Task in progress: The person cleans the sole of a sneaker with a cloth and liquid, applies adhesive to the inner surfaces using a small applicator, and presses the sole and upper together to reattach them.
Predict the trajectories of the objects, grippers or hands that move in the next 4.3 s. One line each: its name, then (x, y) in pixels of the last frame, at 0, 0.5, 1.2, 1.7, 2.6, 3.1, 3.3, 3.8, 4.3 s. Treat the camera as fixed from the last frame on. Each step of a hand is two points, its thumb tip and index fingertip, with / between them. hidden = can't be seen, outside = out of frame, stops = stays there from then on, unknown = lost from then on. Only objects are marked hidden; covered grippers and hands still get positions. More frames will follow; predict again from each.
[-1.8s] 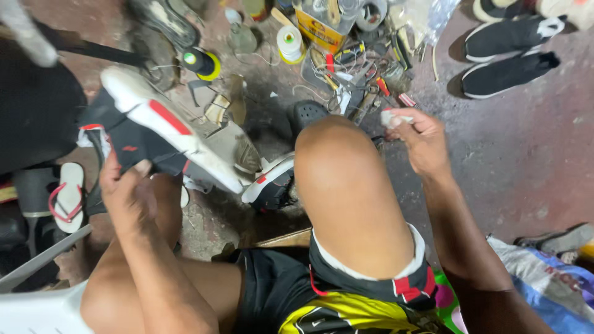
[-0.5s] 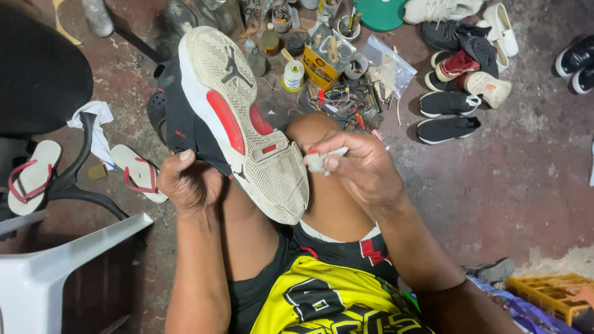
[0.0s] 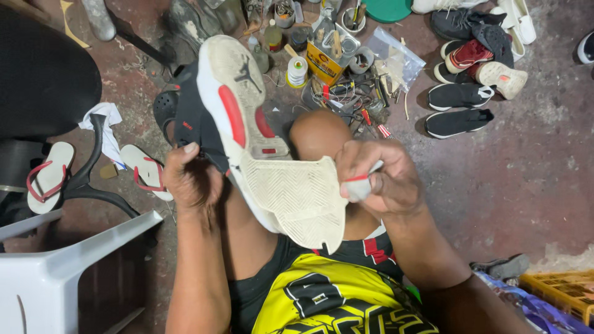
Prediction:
black, white and red sneaker with peeling sole: (239, 144) (253, 154) (249, 155) (255, 160) (242, 157) (244, 156) (243, 160) (236, 166) (238, 151)
small grey-white cloth with red trim: (358, 185) (260, 204) (291, 196) (278, 225) (264, 203) (259, 207) (263, 188) (260, 174) (233, 179)
left hand: (193, 147)/(202, 106) (228, 179)/(211, 136) (197, 190)/(202, 172) (197, 203)/(191, 188) (180, 206)/(197, 207) (177, 216)/(196, 214) (181, 214)/(193, 206) (212, 261)/(213, 245) (213, 210)/(182, 184)
right hand: (373, 182)/(354, 181) (263, 209)/(252, 196) (290, 205)/(281, 197) (277, 229)/(269, 224) (267, 210)/(259, 200) (268, 216)/(256, 211) (275, 179)/(262, 180) (278, 170)/(264, 175) (246, 184)/(234, 179)

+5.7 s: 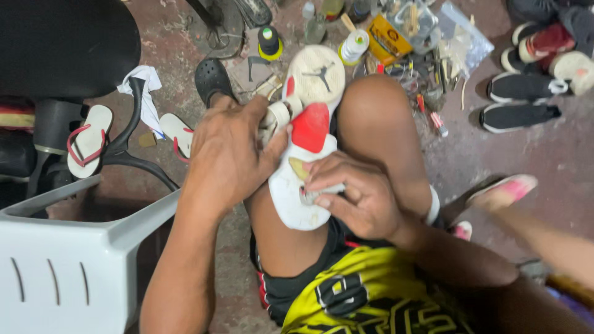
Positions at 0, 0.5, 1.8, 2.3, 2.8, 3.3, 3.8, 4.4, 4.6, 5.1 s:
black, white and red sneaker with peeling sole: (306, 137) (299, 125) (285, 134) (287, 135) (289, 128) (283, 135) (290, 136) (280, 136) (280, 138) (276, 140)
small grey-white cloth with red trim: (317, 192) (324, 178) (275, 181) (273, 186) (291, 188) (310, 191) (307, 188) (305, 184) (305, 183) (293, 190)
left hand: (285, 134)/(261, 116) (284, 150)/(263, 132) (263, 150)/(249, 137) (260, 149)/(246, 135) (261, 151)/(246, 140) (260, 153)/(248, 145) (264, 154)/(248, 145) (263, 166)/(263, 164) (269, 185)/(262, 169) (270, 213)/(261, 178)
right hand: (318, 199)/(314, 189) (314, 187)/(314, 173) (289, 196)/(270, 180) (289, 195)/(272, 183) (288, 194)/(274, 184) (303, 197)/(296, 189) (288, 226)/(270, 213) (296, 186)/(297, 178) (301, 184)/(298, 177) (294, 191)/(291, 179)

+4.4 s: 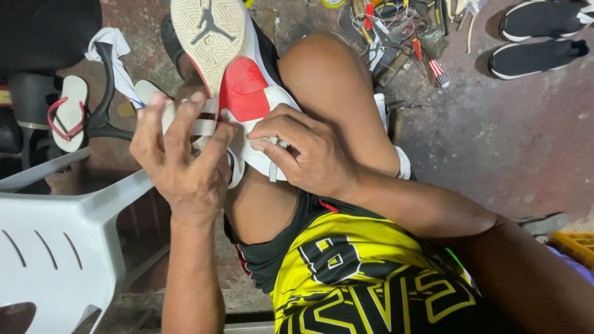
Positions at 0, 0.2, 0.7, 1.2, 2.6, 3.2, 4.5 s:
black, white and red sneaker with peeling sole: (239, 91) (242, 94) (238, 97) (279, 76) (258, 91) (248, 91) (272, 77)
small grey-white cloth with red trim: (269, 145) (269, 143) (259, 152) hidden hidden hidden (284, 104)
left hand: (225, 128)/(222, 124) (236, 149)/(224, 131) (240, 179)/(226, 140) (323, 140)/(328, 97) (148, 93)/(157, 48) (240, 207)/(190, 195) (202, 146)/(219, 110)
right hand: (260, 147)/(258, 137) (265, 145)/(259, 136) (261, 153)/(254, 140) (285, 159)/(275, 147) (274, 157)/(256, 126) (251, 139)/(227, 128) (269, 114)/(265, 103)

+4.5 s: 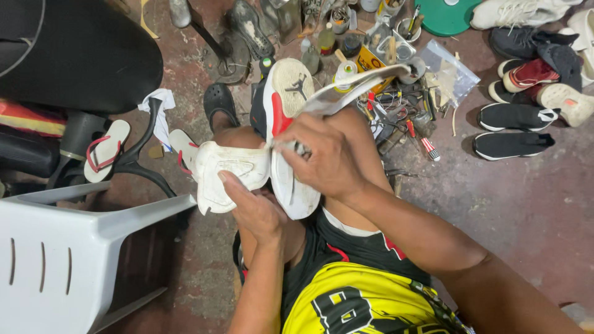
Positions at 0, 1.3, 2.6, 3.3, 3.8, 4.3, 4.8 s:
black, white and red sneaker with peeling sole: (286, 135) (288, 142) (298, 142) (296, 141) (293, 140) (292, 138) (291, 136)
small grey-white cloth with red trim: (295, 148) (285, 166) (309, 159) (289, 165) (290, 173) (290, 181) (281, 170)
left hand: (224, 178)/(241, 154) (229, 175)/(250, 150) (255, 197)/(259, 179) (249, 191)/(259, 176) (249, 188)/(256, 172) (246, 188)/(251, 169) (242, 190)/(246, 171)
right hand: (283, 155)/(282, 146) (291, 166)/(284, 155) (309, 167)/(308, 150) (303, 180)/(287, 168) (304, 194)/(286, 185) (305, 183)/(292, 175) (295, 182)/(279, 170)

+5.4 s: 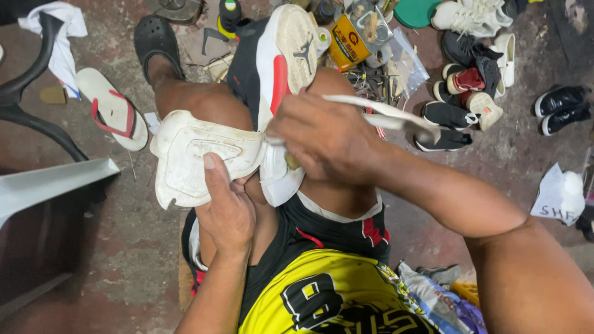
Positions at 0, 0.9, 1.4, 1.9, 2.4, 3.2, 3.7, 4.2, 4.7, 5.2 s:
black, white and red sneaker with peeling sole: (277, 102) (274, 104) (274, 105) (293, 110) (317, 110) (314, 122) (312, 116) (307, 130) (304, 142) (300, 142)
small grey-white cloth with red trim: (274, 139) (283, 152) (279, 130) (342, 158) (345, 122) (350, 142) (323, 133) (326, 150) (304, 122) (299, 121)
left hand: (210, 164)/(217, 143) (201, 163)/(204, 137) (200, 163)/(199, 132) (206, 167)/(156, 141) (297, 133)/(278, 92) (293, 90)/(280, 73) (312, 74)/(322, 47) (329, 71)/(324, 54) (321, 75)/(314, 58) (320, 73)/(310, 55)
right hand: (290, 145)/(274, 133) (285, 157)/(278, 143) (284, 140)/(278, 128) (338, 166)/(336, 154) (344, 132)/(347, 121) (349, 153)/(353, 138) (327, 141)/(327, 128) (330, 161)/(330, 143) (311, 131)/(306, 114) (307, 128)/(303, 117)

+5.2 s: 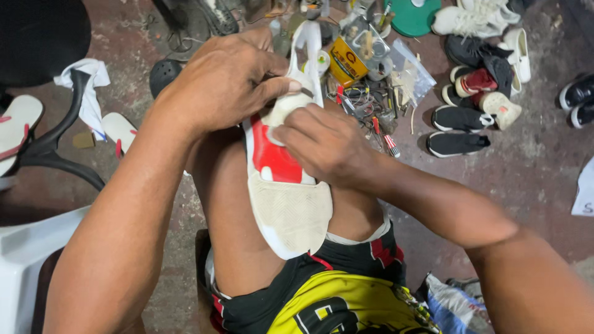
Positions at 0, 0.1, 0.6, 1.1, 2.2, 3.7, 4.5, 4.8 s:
black, white and red sneaker with peeling sole: (280, 156) (276, 158) (281, 158) (292, 158) (297, 165) (315, 160) (305, 171) (303, 171)
small grey-white cloth with red trim: (275, 136) (253, 132) (250, 126) (327, 118) (368, 121) (338, 130) (320, 157) (312, 143)
left hand: (293, 90)/(284, 75) (292, 88)/(284, 73) (286, 80)/(280, 70) (271, 102)/(279, 71) (298, 115)/(308, 79) (305, 137)/(303, 90) (310, 129)/(291, 98) (306, 124)/(289, 98)
right hand: (284, 142)/(276, 132) (270, 135)/(264, 124) (266, 134)/(258, 121) (331, 105)/(332, 103) (371, 114)/(374, 111) (321, 131)/(324, 128) (328, 164)/(325, 148) (316, 148)/(311, 135)

